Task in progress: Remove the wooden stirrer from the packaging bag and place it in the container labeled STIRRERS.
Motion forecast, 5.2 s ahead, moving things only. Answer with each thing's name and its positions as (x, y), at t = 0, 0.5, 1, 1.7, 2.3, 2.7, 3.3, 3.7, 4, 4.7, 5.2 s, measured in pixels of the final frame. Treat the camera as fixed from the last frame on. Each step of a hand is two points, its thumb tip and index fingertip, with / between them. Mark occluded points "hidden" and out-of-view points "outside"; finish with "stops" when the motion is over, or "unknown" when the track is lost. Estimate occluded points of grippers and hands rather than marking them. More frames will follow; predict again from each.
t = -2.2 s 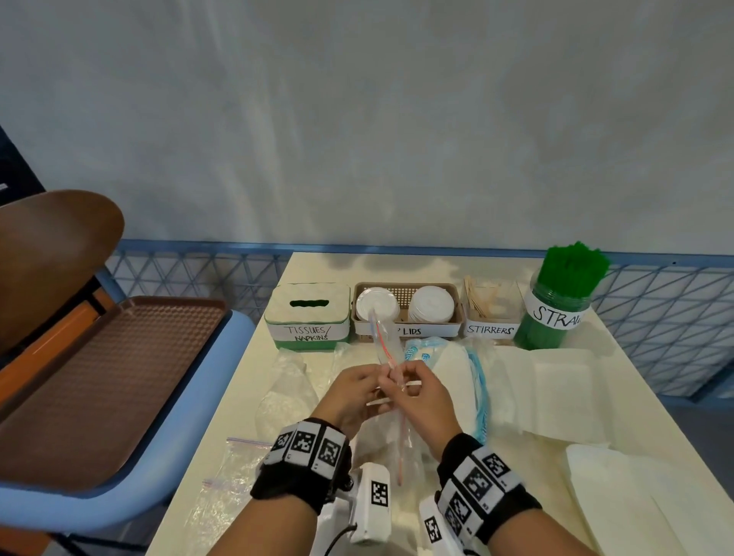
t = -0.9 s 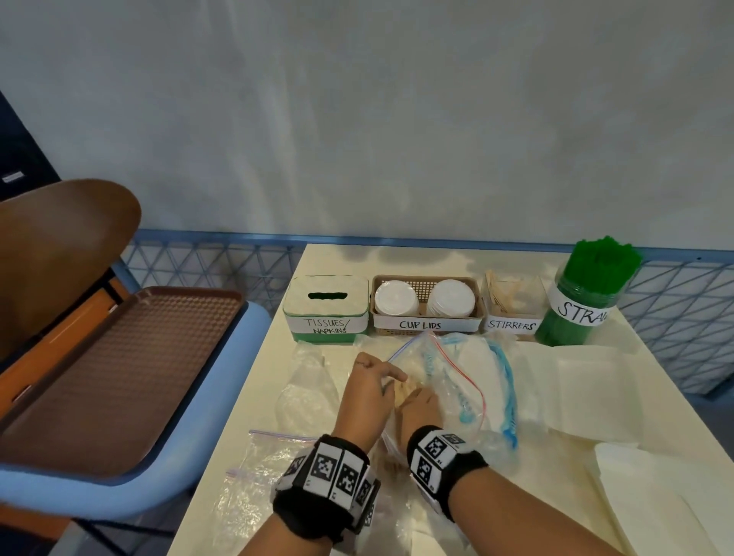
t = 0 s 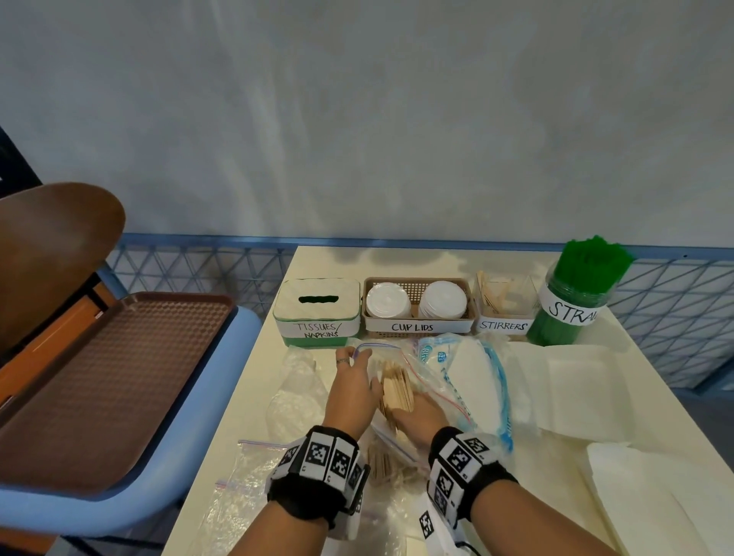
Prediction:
bundle of wooden stirrers: (397, 392) (412, 376) (452, 358) (479, 344) (438, 341) (471, 317) (514, 254) (545, 239) (518, 263) (493, 289) (496, 294)
left hand: (374, 375)/(370, 346) (373, 352)/(385, 327) (373, 360)/(383, 345) (388, 355)/(394, 375) (413, 335)/(425, 339) (428, 306)/(414, 299) (481, 263)/(508, 287) (511, 261)/(487, 235) (494, 315)/(481, 256) (499, 312)/(484, 256) (500, 314)/(494, 265)
right hand: (390, 407)/(387, 404) (395, 391)/(399, 383) (436, 334)/(432, 342) (473, 318)/(470, 327) (419, 327)/(413, 330) (452, 298)/(449, 301) (489, 243)/(489, 243) (527, 226)/(530, 222) (507, 257)/(509, 256) (487, 298)/(493, 296) (490, 289)/(488, 297)

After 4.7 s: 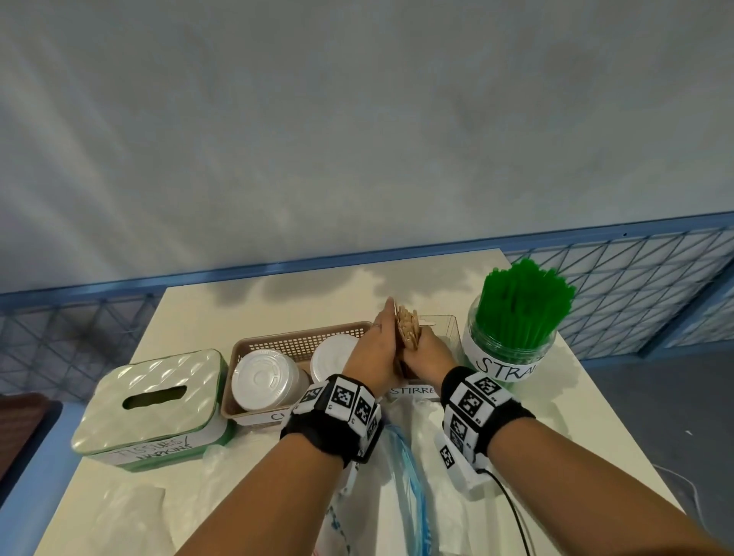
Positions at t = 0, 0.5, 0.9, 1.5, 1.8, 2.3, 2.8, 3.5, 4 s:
clear zip bag with red and blue seal: outside outside outside outside (264, 545) outside outside outside outside
bundle of wooden stirrers: hidden hidden hidden hidden hidden hidden (258, 517) outside outside
left hand: (415, 373)/(387, 294) (416, 376)/(402, 303) (401, 373)/(384, 301) (204, 542)/(139, 476) outside outside (181, 548)/(134, 518) (143, 517)/(179, 465) (181, 530)/(198, 522)
right hand: (400, 347)/(411, 339) (403, 335)/(405, 340) (404, 345)/(432, 329) outside outside outside/(280, 509) outside/(266, 520) outside/(197, 526) outside/(192, 554)

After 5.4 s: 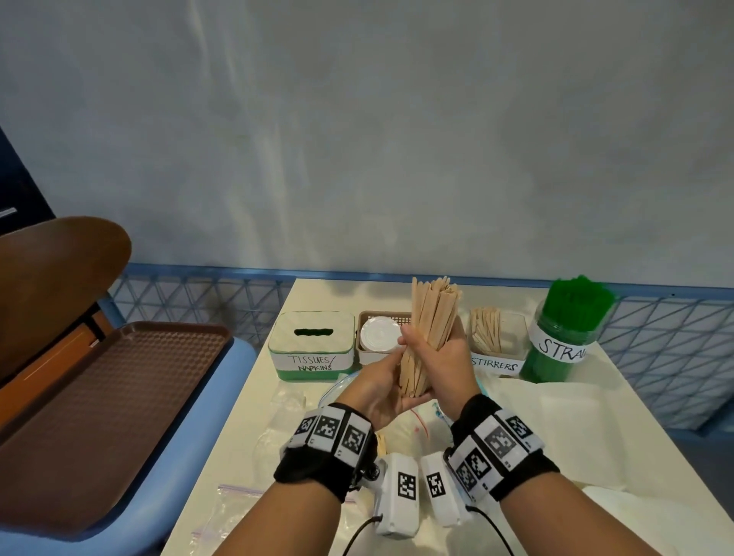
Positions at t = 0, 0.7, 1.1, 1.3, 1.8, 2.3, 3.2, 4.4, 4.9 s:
clear zip bag with red and blue seal: (401, 438) (401, 438) (401, 438) (401, 438) (401, 438) (401, 438) (369, 440) (377, 426) (388, 425)
bundle of wooden stirrers: (427, 335) (528, 287) (507, 313) (501, 318) (493, 327) (493, 322) hidden hidden hidden
bundle of wooden stirrers: hidden hidden hidden hidden hidden hidden (372, 448) (369, 433) (380, 413)
left hand: (403, 343)/(428, 352) (502, 299)/(480, 273) (487, 361)/(480, 299) (491, 353)/(477, 300) (489, 353)/(476, 298) (486, 333)/(468, 280) (335, 465)/(335, 460) (352, 411)/(357, 424) (357, 393)/(370, 360)
right hand: (405, 326)/(415, 319) (510, 285)/(517, 277) (496, 313)/(502, 315) (491, 320)/(493, 322) (484, 325)/(491, 323) (496, 318)/(517, 307) (362, 469)/(400, 435) (365, 446)/(371, 441) (370, 428)/(368, 419)

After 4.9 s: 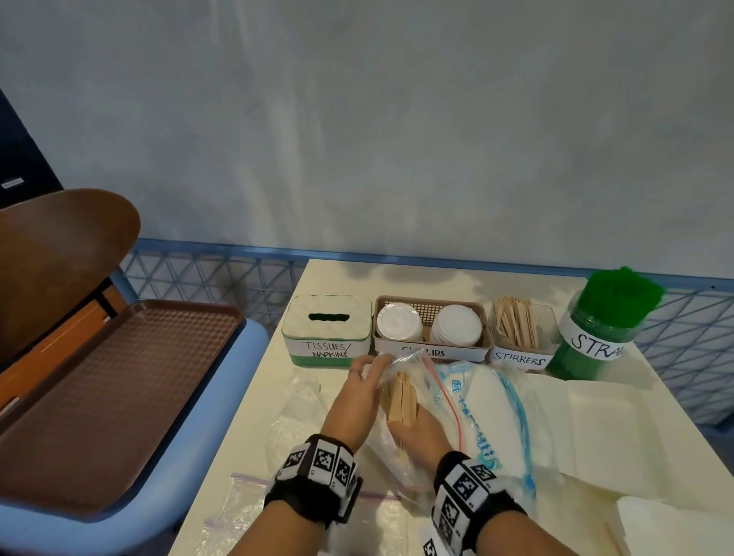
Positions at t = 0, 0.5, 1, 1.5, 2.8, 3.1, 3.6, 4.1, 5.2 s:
clear zip bag with red and blue seal: (411, 422) (405, 423) (385, 432) (358, 384) stops
bundle of wooden stirrers: (400, 407) (396, 408) (431, 388) (458, 332) (570, 275) (545, 295) (540, 307) (531, 316) hidden
left hand: (377, 386)/(391, 352) (373, 368)/(375, 349) (334, 392)/(353, 391) (396, 335)/(418, 373) (538, 302)/(503, 269) (516, 352)/(496, 285) (516, 337)/(502, 287) (520, 331)/(509, 285) (475, 281)/(466, 245)
right hand: (389, 422)/(388, 412) (382, 423)/(383, 406) (416, 368)/(412, 376) (441, 312)/(440, 310) (549, 277)/(557, 266) (531, 293)/(538, 291) (520, 304)/(525, 305) (526, 301)/(528, 300) (509, 301)/(514, 285)

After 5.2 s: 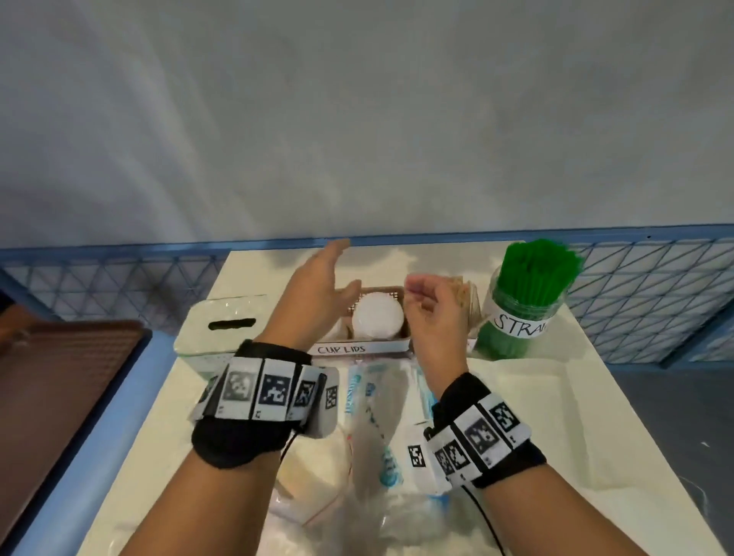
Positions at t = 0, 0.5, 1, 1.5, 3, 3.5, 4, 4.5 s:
clear zip bag with red and blue seal: (312, 476) (312, 476) (284, 453) (295, 448) (259, 412) stops
thin bundle of wooden stirrers: hidden hidden (276, 461) (300, 443) (454, 320) (492, 263) (464, 283) (454, 290)
left hand: (360, 279)/(350, 234) (275, 458)/(232, 448) (238, 448)/(248, 450) (272, 395)/(265, 386) (281, 296)/(250, 270) (426, 327)/(397, 255) (432, 335)/(420, 270) (446, 331)/(420, 263)
right hand: (405, 297)/(407, 278) (285, 480)/(283, 451) (263, 472)/(284, 436) (279, 456)/(278, 445) (457, 289)/(448, 306) (471, 258)/(475, 252) (447, 276)/(454, 277) (433, 295)/(456, 275)

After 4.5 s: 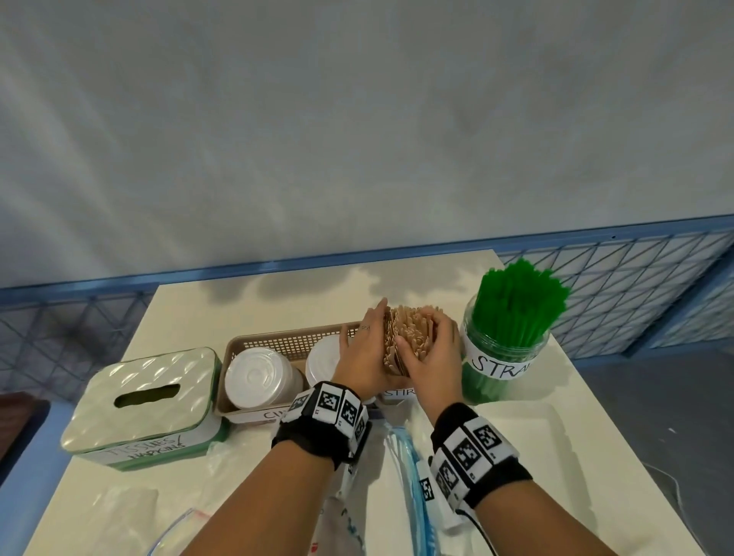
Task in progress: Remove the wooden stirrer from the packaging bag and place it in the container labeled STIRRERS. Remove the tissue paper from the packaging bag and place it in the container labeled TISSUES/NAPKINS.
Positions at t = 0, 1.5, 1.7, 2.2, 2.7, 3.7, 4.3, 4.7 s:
clear zip bag with red and blue seal: (178, 535) (178, 535) (178, 535) (178, 535) (178, 535) (178, 535) outside outside
left hand: (419, 378)/(382, 296) (404, 371)/(391, 308) (408, 367)/(385, 297) (419, 357)/(397, 304) (421, 370)/(400, 299) outside outside outside
right hand: (399, 337)/(425, 309) (382, 355)/(429, 319) (388, 346)/(420, 325) (399, 332)/(427, 316) (406, 330)/(403, 302) outside outside outside

